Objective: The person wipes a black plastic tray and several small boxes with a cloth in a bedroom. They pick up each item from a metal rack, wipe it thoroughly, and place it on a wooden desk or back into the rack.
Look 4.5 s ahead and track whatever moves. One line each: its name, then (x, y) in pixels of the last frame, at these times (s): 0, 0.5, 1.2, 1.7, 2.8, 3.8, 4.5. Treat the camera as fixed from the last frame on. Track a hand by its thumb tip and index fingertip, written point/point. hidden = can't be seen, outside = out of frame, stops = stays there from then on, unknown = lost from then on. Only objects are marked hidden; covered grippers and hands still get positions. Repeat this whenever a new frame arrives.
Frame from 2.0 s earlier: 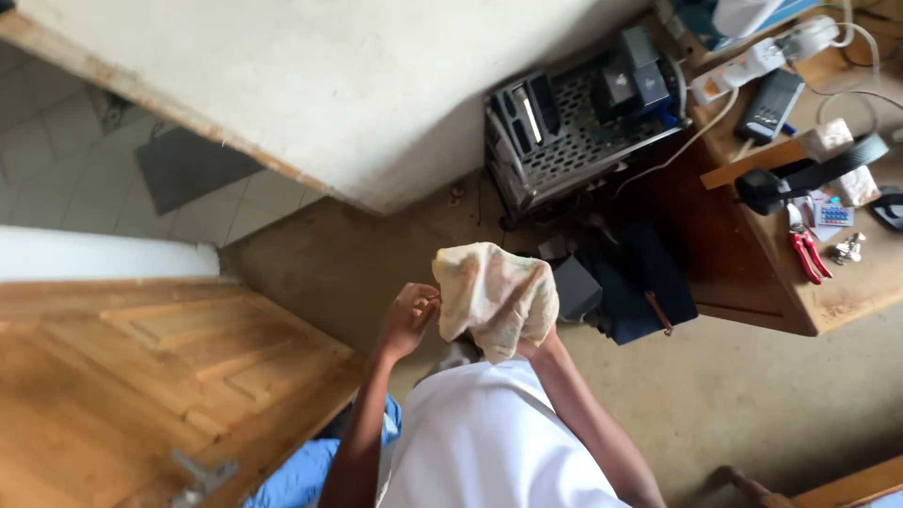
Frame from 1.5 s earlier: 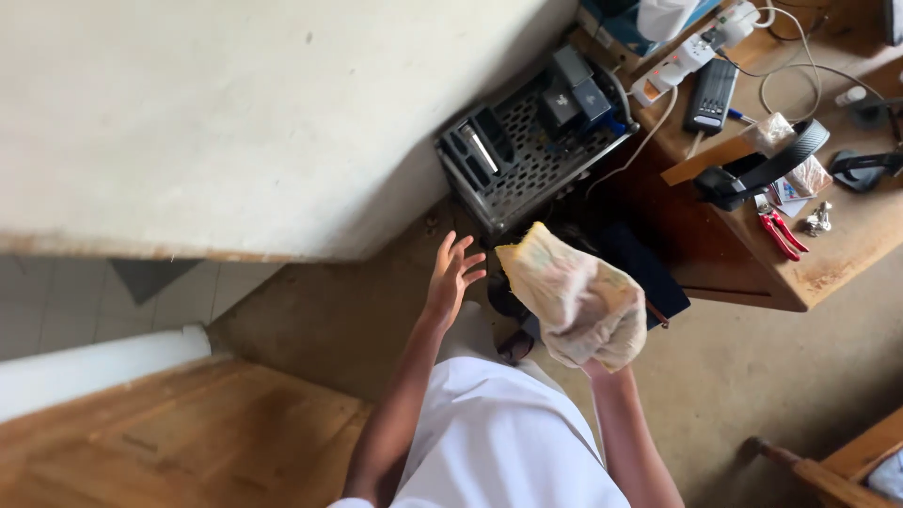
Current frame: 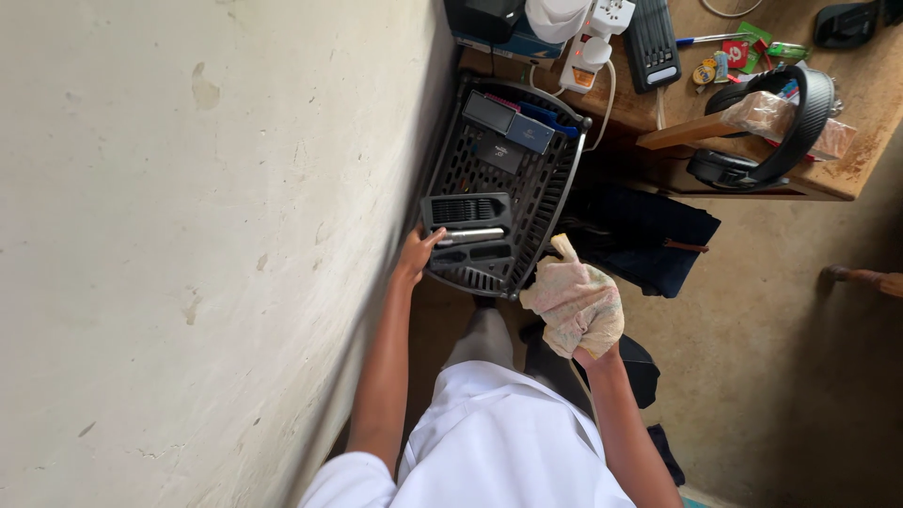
beige cleaning cloth: (576, 302) (582, 288) (609, 314) (618, 362) (751, 497) outside outside
black plastic tray with hair clipper: (468, 230) (514, 281) (528, 284) (568, 349) (649, 454) (625, 419) (608, 447)
left hand: (445, 229)/(439, 219) (459, 263)/(485, 252) (513, 319)/(513, 290) (559, 396)/(565, 332) (594, 473)/(666, 500) (604, 468)/(615, 470) (577, 493)/(608, 488)
right hand: (586, 303)/(570, 284) (573, 280)/(580, 259) (606, 329)/(612, 305) (606, 381)/(630, 339) (785, 495)/(752, 466) outside outside

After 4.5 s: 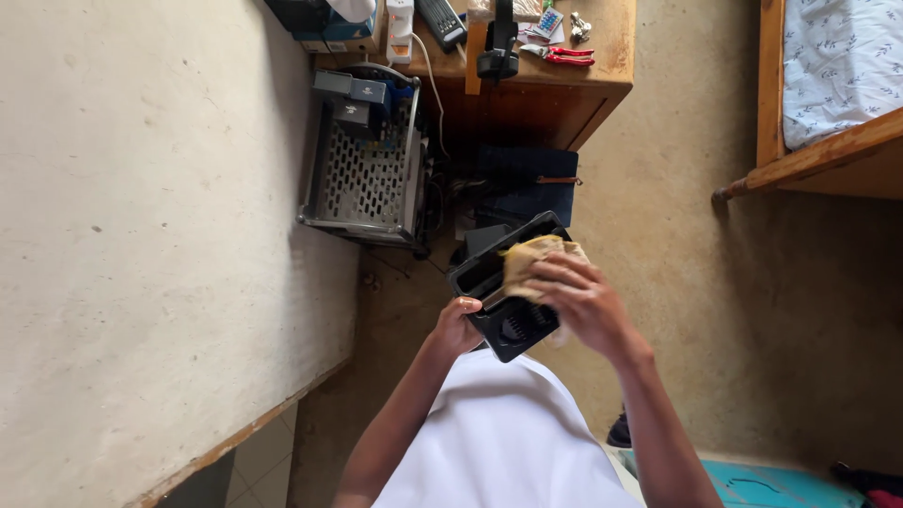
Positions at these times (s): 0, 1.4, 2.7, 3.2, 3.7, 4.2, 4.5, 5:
beige cleaning cloth: (539, 267) (555, 307) (668, 305) (635, 305) (623, 314) (610, 354) (631, 318) (622, 332)
black plastic tray with hair clipper: (516, 285) (496, 292) (614, 273) (602, 242) (603, 267) (608, 269) (610, 269) (618, 279)
left hand: (476, 302)/(504, 293) (408, 275)/(466, 294) (574, 293)/(594, 293) (592, 290)/(590, 272) (586, 295)/(588, 286) (587, 291)/(594, 288) (573, 278)/(595, 277) (555, 278)/(607, 291)
right hand: (542, 298)/(528, 287) (559, 299)/(570, 269) (667, 308)/(662, 286) (641, 313)/(643, 286) (636, 336)/(614, 322) (618, 363)/(619, 364) (645, 301)/(646, 304) (642, 326)/(635, 317)

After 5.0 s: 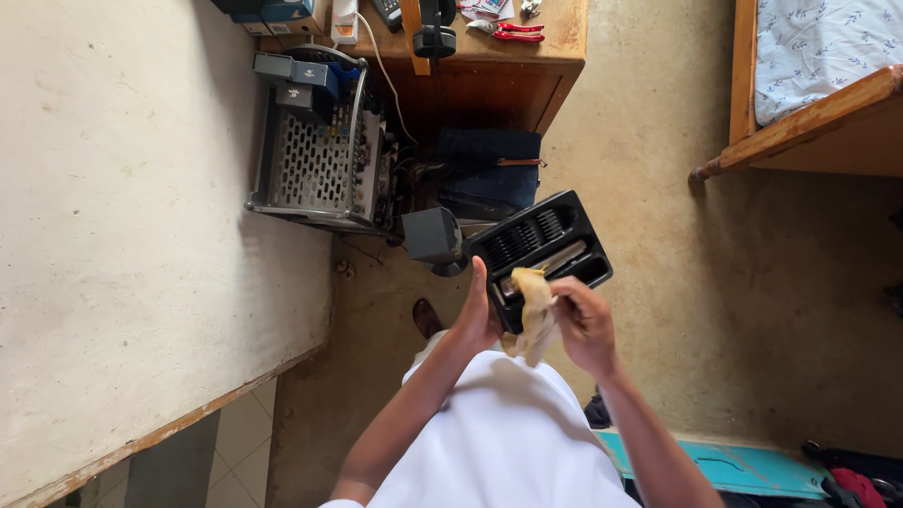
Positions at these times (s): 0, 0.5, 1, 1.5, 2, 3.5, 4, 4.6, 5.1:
beige cleaning cloth: (532, 312) (520, 280) (553, 265) (574, 252) (566, 259) (588, 239) (551, 285) (537, 276) (539, 299)
black plastic tray with hair clipper: (538, 260) (545, 254) (541, 261) (512, 250) (516, 246) (520, 253) (519, 254) (524, 225) (508, 240)
left hand: (472, 259)/(529, 271) (474, 265)/(528, 275) (497, 267)/(526, 269) (469, 256)/(510, 261) (485, 266)/(505, 266) (487, 270)/(508, 262) (484, 264)/(513, 269) (519, 273)/(513, 257) (488, 257)/(504, 248)
right hand: (552, 306)/(544, 297) (513, 311)/(500, 288) (541, 290)/(530, 278) (583, 266)/(571, 264) (566, 275)/(556, 268) (560, 301)/(542, 280) (563, 297)/(545, 284) (544, 293)/(535, 277) (554, 304)/(536, 288)

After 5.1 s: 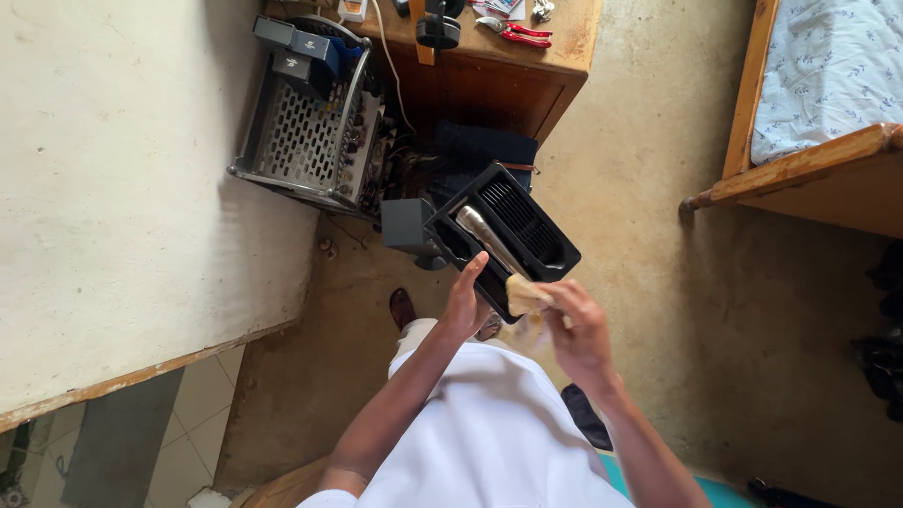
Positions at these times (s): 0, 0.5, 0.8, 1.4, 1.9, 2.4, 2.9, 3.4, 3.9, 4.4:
beige cleaning cloth: (528, 303) (506, 267) (503, 287) (506, 312) (485, 258) (480, 274) (520, 290) (530, 288) (652, 253) (576, 259)
black plastic tray with hair clipper: (504, 241) (513, 253) (515, 257) (516, 260) (518, 263) (505, 248) (462, 232) (481, 246) (485, 252) (486, 254)
left hand: (481, 256)/(499, 249) (482, 257)/(514, 271) (478, 255)/(506, 283) (474, 254)/(512, 266) (471, 260)/(506, 251) (460, 256)/(500, 265) (431, 240)/(463, 232) (449, 252)/(480, 253) (451, 260)/(485, 264) (448, 260)/(475, 260)
right hand: (542, 310)/(526, 292) (509, 311)/(496, 278) (516, 335)/(498, 307) (514, 323)/(499, 314) (495, 285)/(485, 251) (484, 301)/(478, 265) (543, 284)/(534, 274) (545, 288)/(541, 286) (679, 260)/(682, 229) (589, 267)/(585, 257)

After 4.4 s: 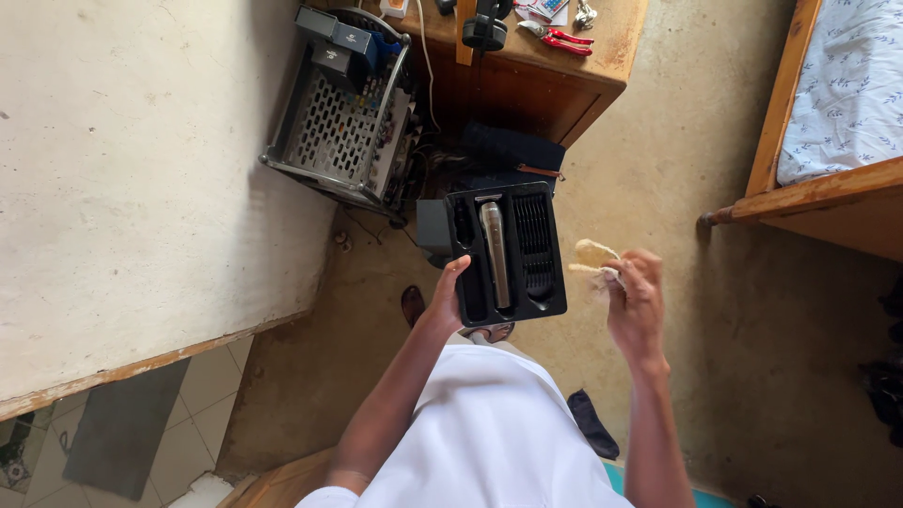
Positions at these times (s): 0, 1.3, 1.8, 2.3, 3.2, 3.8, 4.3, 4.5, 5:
beige cleaning cloth: (597, 265) (588, 278) (536, 284) (538, 263) (560, 255) (563, 244) (605, 265) (610, 267) (619, 265)
black plastic tray with hair clipper: (505, 254) (523, 226) (498, 202) (503, 208) (517, 234) (547, 275) (548, 269) (553, 243) (555, 241)
left hand: (466, 258)/(493, 260) (418, 234)/(493, 232) (515, 253)/(509, 230) (512, 260)/(509, 241) (515, 285)/(514, 263) (526, 317)/(530, 291) (510, 292)/(524, 278) (482, 261)/(523, 271) (528, 282)/(535, 277)
right hand: (610, 274)/(607, 264) (592, 244)/(585, 223) (557, 261)/(553, 238) (540, 272)/(543, 251) (557, 261)/(559, 246) (566, 245)/(564, 226) (596, 271)/(598, 235) (590, 268)/(606, 237) (615, 264)/(626, 244)

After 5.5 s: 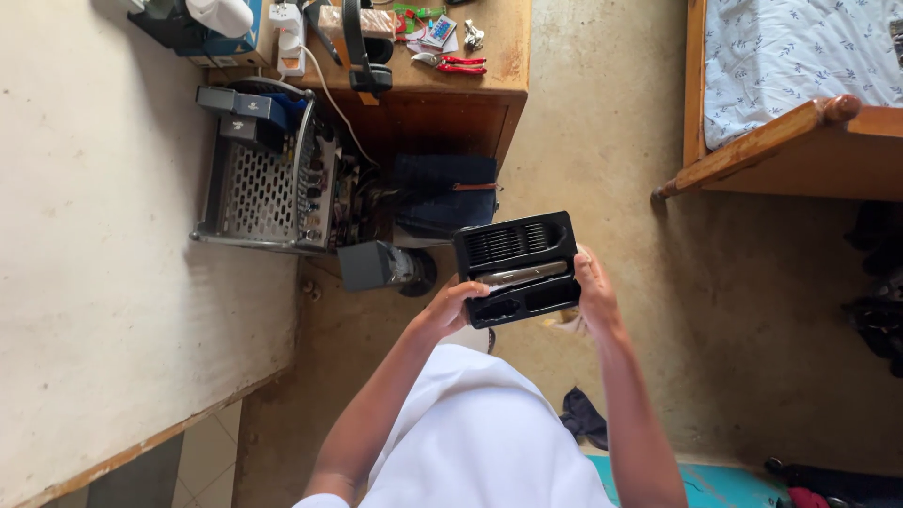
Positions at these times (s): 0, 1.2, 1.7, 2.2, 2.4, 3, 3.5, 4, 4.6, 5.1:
beige cleaning cloth: (570, 322) (610, 105) outside outside outside outside outside (512, 7) (533, 6) (498, 93)
black plastic tray with hair clipper: (519, 268) (583, 110) (621, 80) (651, 44) (648, 15) outside (509, 1) (476, 26) (464, 1) (464, 1)
left hand: (485, 289)/(491, 283) (550, 157)/(550, 143) (601, 117)/(596, 109) (612, 87)/(610, 77) (612, 62)/(613, 52) (532, 36)/(524, 38) (514, 37)/(506, 45) (484, 64)/(474, 76) (527, 49)/(515, 55) (509, 97)/(494, 100)
right hand: (576, 257)/(560, 245) (554, 114)/(556, 95) outside outside outside outside outside (499, 6)/(490, 6) outside/(509, 9) (482, 73)/(476, 99)

